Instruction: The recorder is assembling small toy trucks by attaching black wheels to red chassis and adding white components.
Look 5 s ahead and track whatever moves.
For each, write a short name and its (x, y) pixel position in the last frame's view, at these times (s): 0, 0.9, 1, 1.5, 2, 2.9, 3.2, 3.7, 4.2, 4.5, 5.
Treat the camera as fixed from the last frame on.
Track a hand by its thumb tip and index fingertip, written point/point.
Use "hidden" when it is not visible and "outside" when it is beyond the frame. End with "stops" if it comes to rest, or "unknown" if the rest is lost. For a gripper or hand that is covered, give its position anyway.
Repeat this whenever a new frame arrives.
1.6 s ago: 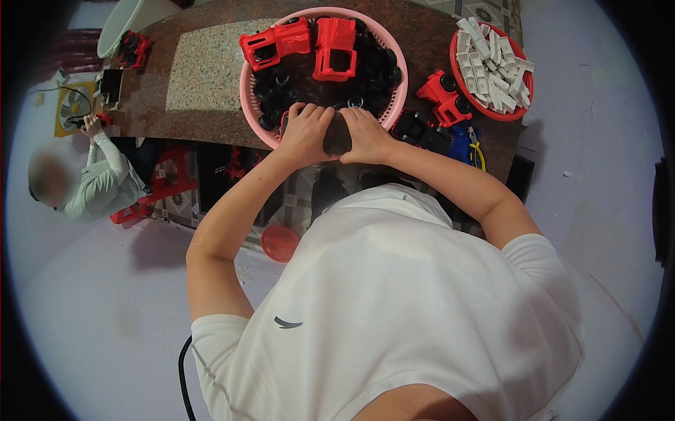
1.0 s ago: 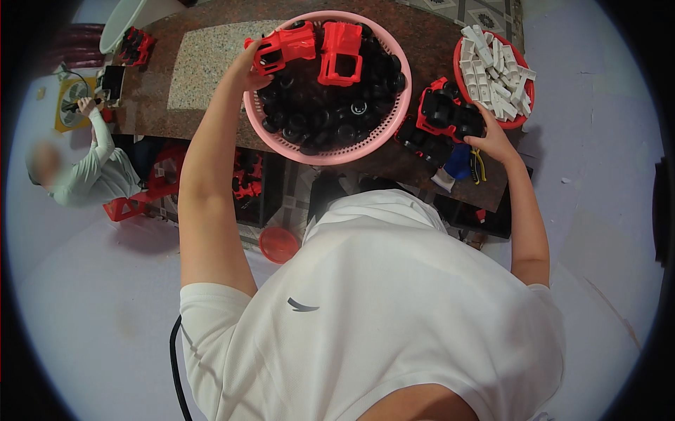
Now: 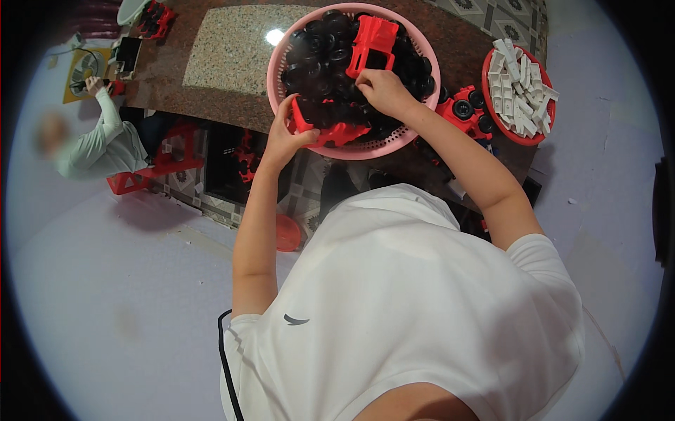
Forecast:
red toy truck: (328, 122) (340, 139) (342, 138) (355, 140) (313, 145) (336, 146) (346, 149) (355, 159) (362, 160) (329, 147) (310, 142)
black toy wheel: hidden hidden hidden hidden hidden (346, 116) (334, 131) (340, 134) (345, 134) (310, 135) (287, 137)
black toy wheel: hidden hidden hidden (343, 104) (292, 119) hidden hidden hidden hidden hidden hidden
left hand: (318, 134)/(300, 95) (324, 155)/(315, 109) (325, 154)/(315, 108) (338, 157)/(329, 107) (287, 146)/(279, 119) (308, 135)/(304, 124) (322, 130)/(318, 119) (338, 151)/(327, 123) (350, 155)/(336, 123) (308, 142)/(299, 124) (286, 140)/(288, 133)
right hand: (360, 85)/(360, 82) (373, 109)/(377, 93) (373, 111)/(374, 97) (346, 113)/(347, 105) (358, 99)/(352, 95) (350, 112)/(345, 101) (338, 125)/(333, 115) (334, 142)/(337, 118) (342, 146)/(346, 127) (372, 128)/(369, 113) (365, 134)/(365, 128)

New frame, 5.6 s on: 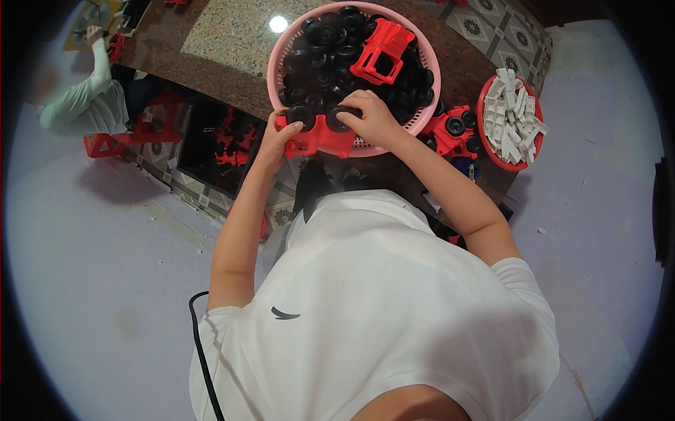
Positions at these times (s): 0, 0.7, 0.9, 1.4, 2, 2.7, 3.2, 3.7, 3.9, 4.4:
red toy truck: (315, 135) (301, 144) (310, 148) (319, 142) (346, 116) (353, 121) (383, 29) (356, 54) stops
red toy truck: (382, 51) (382, 51) (382, 51) (382, 51) (382, 51) (380, 52) (284, 77) (315, 122) (316, 123) (326, 125)
black toy wheel: (299, 118) (278, 135) (288, 140) (298, 133) hidden hidden hidden hidden hidden (344, 54)
black toy wheel: (339, 118) (319, 139) (328, 152) (339, 145) hidden hidden hidden hidden hidden (373, 74)
black toy wheel: hidden hidden (363, 113) (345, 119) hidden hidden hidden hidden hidden hidden
left hand: (298, 122)/(288, 108) (276, 140)/(280, 108) (285, 149)/(291, 107) (297, 144)/(301, 102) (351, 140)/(363, 97) (395, 54)/(366, 18) (269, 63)/(284, 60) (299, 105)/(316, 104) (294, 102)/(314, 98) (298, 100)/(329, 95)
right hand: (341, 115)/(341, 105) (358, 126)/(361, 115) (367, 123)/(370, 111) (349, 125)/(346, 116) (356, 138)/(368, 93) (376, 145)/(383, 106) (386, 56)/(412, 27) (395, 64)/(404, 72) (389, 73)/(398, 69) (359, 102)/(364, 88)

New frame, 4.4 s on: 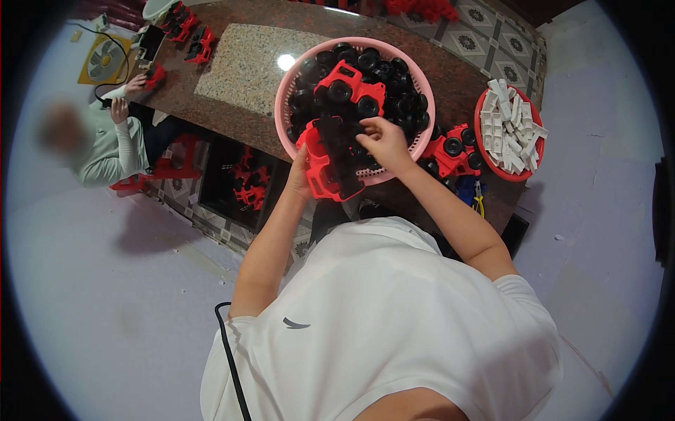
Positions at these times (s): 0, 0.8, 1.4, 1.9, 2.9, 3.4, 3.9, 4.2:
red toy truck: (331, 159) (337, 161) (339, 162) (338, 165) (348, 171) (326, 165) (321, 169) (332, 168)
black toy wheel: hidden hidden (349, 144) (346, 147) (349, 149) (311, 151) (305, 154) (317, 152)
black toy wheel: hidden hidden hidden hidden hidden (384, 138) (361, 147) (351, 156)
left hand: (303, 138)/(332, 131) (320, 142)/(336, 137) (331, 143)/(340, 137) (327, 148)/(335, 140) (343, 182)/(337, 130) (316, 164)/(306, 135) (306, 158)/(295, 149) (318, 157)/(304, 147)
right hand: (360, 135)/(364, 121) (418, 123)/(423, 114) (356, 141)/(354, 131) (351, 146)/(357, 120) (346, 173)/(347, 135) (370, 150)/(375, 133) (359, 159)/(361, 130) (355, 166)/(352, 139)

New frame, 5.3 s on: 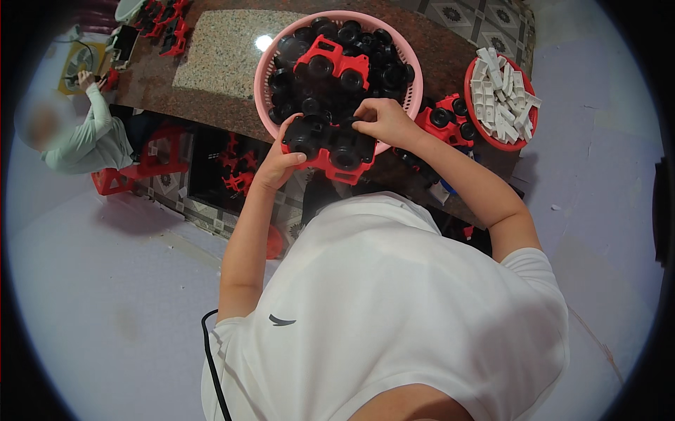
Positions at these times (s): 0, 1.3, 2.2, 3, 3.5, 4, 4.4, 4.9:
red toy truck: (329, 149) (336, 128) (375, 126) (428, 146) (397, 158) (453, 174) (456, 193) (454, 195)
white plastic ladder piece: hidden hidden hidden hidden (531, 102) (490, 146) (466, 167) (462, 169)
black toy wheel: (303, 146) hidden (342, 130) hidden hidden hidden hidden hidden
black toy wheel: (345, 157) hidden (370, 94) hidden hidden hidden hidden hidden
black toy wheel: hidden hidden hidden (403, 154) (370, 175) (431, 187) (437, 209) (434, 212)
black toy wheel: (353, 123) hidden hidden (427, 173) (401, 188) (458, 201) (464, 218) (463, 220)
left hand: (305, 157)/(303, 113) (338, 145)/(343, 108) (366, 99)/(377, 106) (417, 152)/(419, 116) (384, 154)/(378, 129) (449, 172)/(442, 143) (449, 203)/(452, 167) (450, 205)/(451, 171)
right hand: (357, 127)/(359, 120) (348, 144)/(350, 112) (385, 156)/(420, 130) (481, 137)/(476, 138) (518, 118)/(517, 114) (495, 158)/(486, 137) (474, 171)/(470, 169) (472, 172)/(469, 178)

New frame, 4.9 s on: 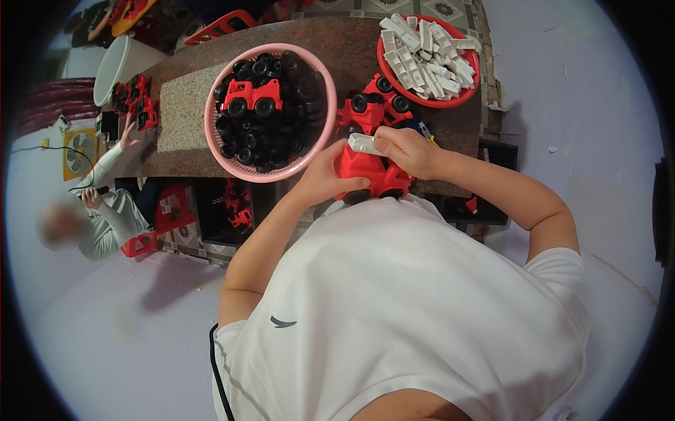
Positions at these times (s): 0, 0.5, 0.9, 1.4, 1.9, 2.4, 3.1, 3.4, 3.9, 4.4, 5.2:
red toy truck: (372, 173) (370, 176) (368, 177) (363, 179) (352, 187) (349, 185) (386, 147) (379, 188) (379, 185) (379, 161) (463, 157)
white plastic ladder piece: (368, 144) (371, 152) (367, 151) (356, 150) (350, 194) (358, 184) (390, 188) (389, 178) (379, 163) (388, 140) (471, 154)
black toy wheel: (356, 196) (353, 198) (351, 199) (347, 201) hidden hidden hidden hidden hidden (357, 180) hidden
left hand: (368, 184)/(364, 151) (370, 189)/(362, 159) (365, 190)/(357, 161) (356, 187)/(351, 160) (350, 211)/(354, 176) (355, 201)/(360, 168) (370, 180)/(387, 163) (375, 204)/(386, 166) (367, 200)/(374, 162) (376, 169)/(384, 138) (353, 163)/(349, 152)
right hand: (376, 144)/(385, 150) (379, 152)/(388, 159) (375, 156)/(384, 153) (365, 159)/(374, 148) (362, 208)/(368, 182) (364, 198)/(365, 163) (401, 195)/(401, 170) (398, 196)/(401, 170) (390, 180)/(397, 164) (384, 169)/(386, 130) (414, 128)/(428, 105)

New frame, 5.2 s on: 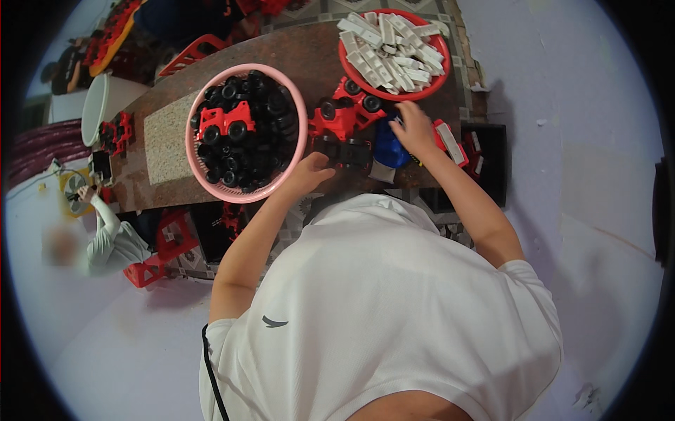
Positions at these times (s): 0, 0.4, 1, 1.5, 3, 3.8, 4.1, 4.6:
red toy truck: (336, 117) (332, 103) (325, 127) (325, 167) (327, 167) (338, 193) (333, 194) (304, 197)
white plastic ladder piece: hidden hidden hidden hidden (312, 142) (329, 167) (325, 166) (312, 193)
left hand: (332, 171)/(327, 160) (328, 172)/(322, 160) (323, 128)/(308, 105) (315, 161)/(307, 129) (320, 178)/(308, 142) (333, 203)/(317, 178) (330, 205)/(314, 179) (323, 208)/(312, 175)
right hand: (389, 125)/(400, 100) (336, 110)/(349, 88) (353, 147)/(366, 88) (347, 173)/(329, 141) (318, 137)/(330, 139) (335, 170)/(349, 169) (333, 172)/(346, 165) (318, 207)/(323, 181)

